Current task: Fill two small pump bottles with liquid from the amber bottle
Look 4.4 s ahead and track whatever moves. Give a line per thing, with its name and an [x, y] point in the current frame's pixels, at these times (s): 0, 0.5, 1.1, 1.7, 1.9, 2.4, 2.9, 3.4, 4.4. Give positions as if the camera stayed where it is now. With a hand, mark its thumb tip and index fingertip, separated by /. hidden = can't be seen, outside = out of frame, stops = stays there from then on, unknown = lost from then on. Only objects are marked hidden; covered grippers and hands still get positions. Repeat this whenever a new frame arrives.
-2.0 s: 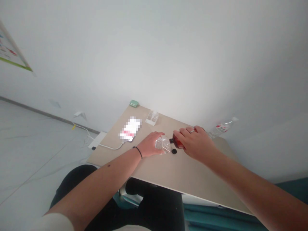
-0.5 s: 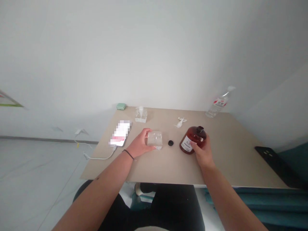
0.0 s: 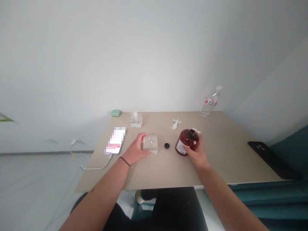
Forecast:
amber bottle with white label: [187, 142] [185, 133] [166, 116] stops
crumpled white tissue: [197, 131] [197, 131] [197, 131] [197, 131] [197, 131] [190, 132] [148, 137] [145, 138] [140, 144]
right hand: [183, 144]/[192, 132] [181, 135]/[192, 124] [162, 117]/[171, 109] [188, 128]/[185, 126] [184, 131]/[179, 128] [192, 133]/[191, 130] [157, 138]/[151, 128] [156, 137]/[148, 130] [148, 141]/[149, 140]

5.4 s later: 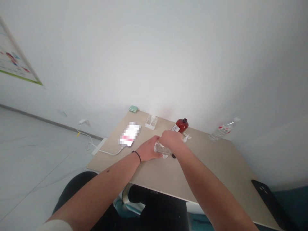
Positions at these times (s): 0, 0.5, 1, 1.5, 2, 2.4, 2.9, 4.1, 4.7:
clear square bottle: [162, 149] [162, 149] [162, 149] [162, 148] [162, 148] [162, 149] [162, 148] [162, 150] [164, 167]
white pump head: [186, 139] [186, 139] [186, 139] [186, 139] [175, 136] [171, 138] [165, 143] [166, 145] [169, 155]
crumpled white tissue: [168, 136] [171, 132] [199, 155] stops
left hand: [163, 157]/[162, 140] [162, 156]/[161, 140] [162, 157]/[161, 141] [162, 157]/[161, 141] [162, 157]/[162, 140] [163, 157]/[162, 141] [162, 157]/[161, 141] [162, 159]/[162, 141] [162, 170]/[171, 157]
right hand: [159, 138]/[163, 138] [172, 128]/[171, 133] [201, 148]/[201, 149] [189, 139]/[185, 137] [172, 138]/[172, 136] [167, 140]/[168, 139] [161, 145]/[165, 144] [167, 146]/[165, 141] [171, 162]/[159, 151]

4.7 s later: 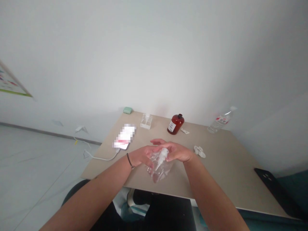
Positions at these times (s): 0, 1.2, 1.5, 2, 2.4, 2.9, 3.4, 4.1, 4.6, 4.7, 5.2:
clear square bottle: [160, 167] [158, 155] [157, 159] [159, 148] [158, 126] [159, 124] stops
white pump head: [164, 154] [163, 146] [162, 148] [163, 140] [161, 121] [161, 119] [159, 119] stops
left hand: [157, 171]/[166, 156] [159, 161]/[162, 142] [153, 159]/[160, 145] [153, 141]/[157, 139] [153, 138]/[155, 140] [154, 139]/[155, 140] stops
right hand: [166, 161]/[154, 151] [161, 147]/[159, 149] [161, 151]/[160, 151] [160, 142]/[162, 143] [162, 123]/[160, 121] [161, 121]/[159, 119] [158, 120]/[159, 118] [156, 119]/[157, 117] [166, 122]/[165, 117] [177, 126]/[176, 125] [186, 133]/[192, 127]

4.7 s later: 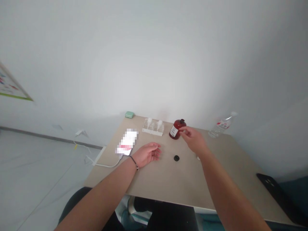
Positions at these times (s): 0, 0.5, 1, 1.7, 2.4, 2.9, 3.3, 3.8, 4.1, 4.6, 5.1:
amber bottle with white label: [177, 129] [177, 129] [184, 130] [167, 154] [168, 157] [170, 166] [174, 211] [166, 196] [161, 189] [156, 179] [156, 172]
crumpled white tissue: [198, 158] [198, 158] [198, 158] [198, 158] [184, 152] [189, 159] [191, 179] [214, 221] outside [197, 158] [200, 160]
left hand: [159, 146]/[160, 147] [158, 147]/[159, 147] [159, 149]/[157, 145] [166, 166]/[163, 146] [166, 168]/[165, 147] [167, 176]/[169, 155] [165, 206]/[173, 201] unknown
right hand: [180, 132]/[179, 130] [188, 138]/[194, 131] [178, 126]/[192, 116] [189, 148]/[190, 138] [185, 150]/[180, 147] [192, 155]/[182, 153] [195, 182]/[191, 187] outside outside [195, 157]/[192, 153] [173, 157]/[172, 154]

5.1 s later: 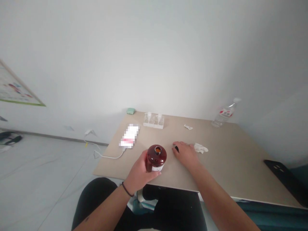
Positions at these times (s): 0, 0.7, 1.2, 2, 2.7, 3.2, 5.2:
amber bottle with white label: [155, 160] [157, 161] [156, 162] [158, 162] [157, 162] [157, 163] [166, 210]
black screw cap: [177, 149] [143, 152] [145, 152] [155, 151] [155, 151] [154, 152] [190, 196]
left hand: [159, 173]/[155, 152] [160, 174]/[156, 151] [160, 174]/[156, 152] [161, 174]/[156, 152] [160, 174]/[156, 152] [161, 174]/[156, 152] outside/[175, 210]
right hand: [173, 147]/[173, 145] [159, 152]/[155, 146] [154, 155]/[158, 149] [172, 149]/[160, 150] [167, 150]/[160, 150] [165, 151]/[160, 147] [198, 220]/[181, 216]

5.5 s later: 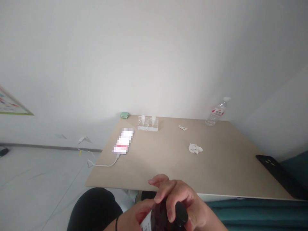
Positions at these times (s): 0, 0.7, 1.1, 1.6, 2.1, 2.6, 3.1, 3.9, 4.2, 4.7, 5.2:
amber bottle with white label: [161, 219] [165, 158] [169, 169] [171, 179] [182, 206] [167, 180] [167, 188] [161, 182] [149, 171] [159, 183] [157, 188]
crumpled white tissue: [195, 149] [188, 149] [184, 153] [183, 155] [183, 175] [169, 167] [176, 167] [171, 162] [163, 176] [167, 162] [161, 166]
black screw cap: [180, 214] [172, 137] [176, 148] [176, 151] [200, 177] [170, 152] [172, 154] [156, 152] [144, 143] [151, 150] [155, 155]
left hand: outside/[172, 217] [164, 163]/[165, 150] [177, 184]/[168, 154] [176, 188]/[175, 168] [172, 194]/[188, 200] [158, 169]/[171, 172] [159, 177]/[171, 174] [163, 185]/[164, 171] [148, 166]/[149, 158] [152, 175]/[160, 166] [155, 181]/[159, 163]
right hand: outside/[166, 230] [187, 146]/[185, 142] [183, 164]/[181, 150] [187, 156]/[179, 152] [221, 156]/[189, 179] [160, 213]/[156, 180] [172, 203]/[175, 171] [176, 185]/[172, 164] [163, 210]/[165, 179] [176, 186]/[169, 164] [163, 197]/[162, 166]

